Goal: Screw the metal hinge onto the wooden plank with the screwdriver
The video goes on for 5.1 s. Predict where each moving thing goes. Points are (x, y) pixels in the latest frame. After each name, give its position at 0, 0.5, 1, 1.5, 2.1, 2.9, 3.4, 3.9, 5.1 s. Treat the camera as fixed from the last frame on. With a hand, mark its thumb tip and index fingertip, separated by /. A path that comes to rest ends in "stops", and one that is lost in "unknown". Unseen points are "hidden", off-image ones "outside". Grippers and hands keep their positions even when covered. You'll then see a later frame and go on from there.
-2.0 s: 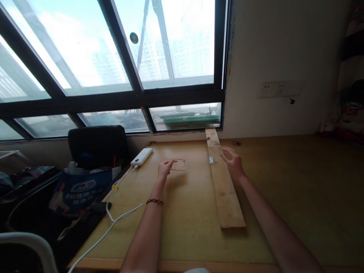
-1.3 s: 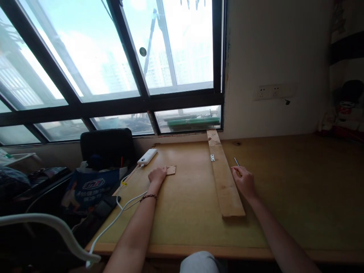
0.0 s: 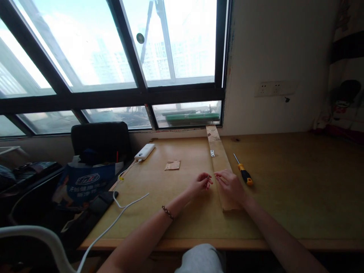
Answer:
left hand: (211, 178)/(210, 177) (213, 181)/(213, 174) (214, 181)/(216, 182) (211, 176)/(212, 181) (213, 178)/(212, 178) (213, 180)/(215, 181) stops

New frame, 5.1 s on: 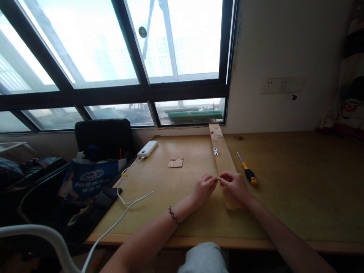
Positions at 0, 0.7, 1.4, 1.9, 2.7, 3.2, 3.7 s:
left hand: (217, 183)/(220, 181) (216, 180)/(217, 180) (185, 164)/(184, 165) (185, 161)/(183, 162) (184, 161)/(180, 160) (184, 161)/(180, 159) (205, 168)/(205, 169)
right hand: (219, 178)/(219, 179) (219, 180)/(218, 178) (222, 176)/(221, 175) (222, 176)/(220, 176) (222, 175)/(221, 175) (223, 174)/(222, 174) (244, 166)/(246, 162)

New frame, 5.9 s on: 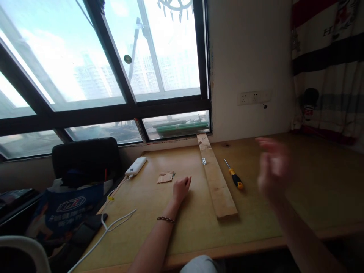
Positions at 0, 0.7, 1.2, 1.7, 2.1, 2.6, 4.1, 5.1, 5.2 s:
yellow and black screwdriver: (233, 175) (233, 172) (230, 144) (213, 142) (212, 143) stops
left hand: (191, 177)/(188, 186) (198, 162)/(199, 164) (204, 158)/(206, 161) (205, 159)/(205, 164) stops
right hand: (236, 158)/(237, 151) (235, 176)/(235, 172) (238, 145)/(242, 141) (214, 134)/(220, 133) (212, 136)/(217, 134) (209, 138)/(214, 134) (209, 143)/(211, 140) (210, 142)/(213, 138) (210, 142)/(213, 138)

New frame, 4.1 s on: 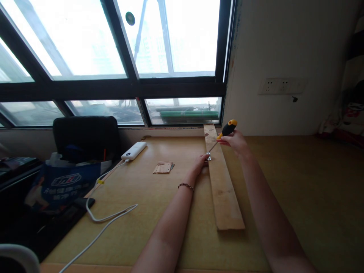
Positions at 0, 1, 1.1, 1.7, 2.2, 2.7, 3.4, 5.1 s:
yellow and black screwdriver: (222, 135) (221, 138) (221, 138) (220, 138) (219, 139) (218, 139) (221, 138) (230, 127)
right hand: (219, 137)/(222, 133) (219, 135)/(225, 131) (220, 135)/(225, 131) (219, 135)/(224, 132) (217, 138)/(221, 133) (214, 138)/(221, 134) (215, 136)/(224, 133) (226, 128)/(234, 122)

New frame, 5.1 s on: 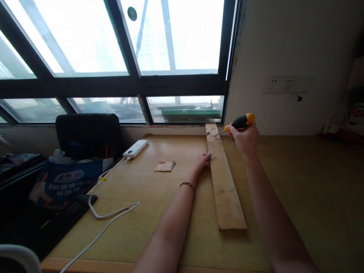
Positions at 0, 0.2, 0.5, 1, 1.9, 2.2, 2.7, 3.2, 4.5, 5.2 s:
yellow and black screwdriver: (233, 126) (238, 143) (244, 166) stops

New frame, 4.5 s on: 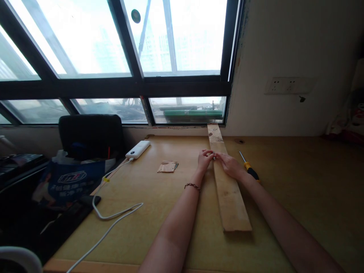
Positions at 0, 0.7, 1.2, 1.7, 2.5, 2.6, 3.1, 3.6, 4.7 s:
left hand: (214, 154)/(214, 153) (215, 154)/(214, 152) (215, 154)/(214, 151) (209, 150)/(209, 147) (215, 160)/(214, 157) (216, 161)/(215, 157) (217, 159)/(216, 157) (210, 154)/(211, 153) (205, 156)/(204, 155)

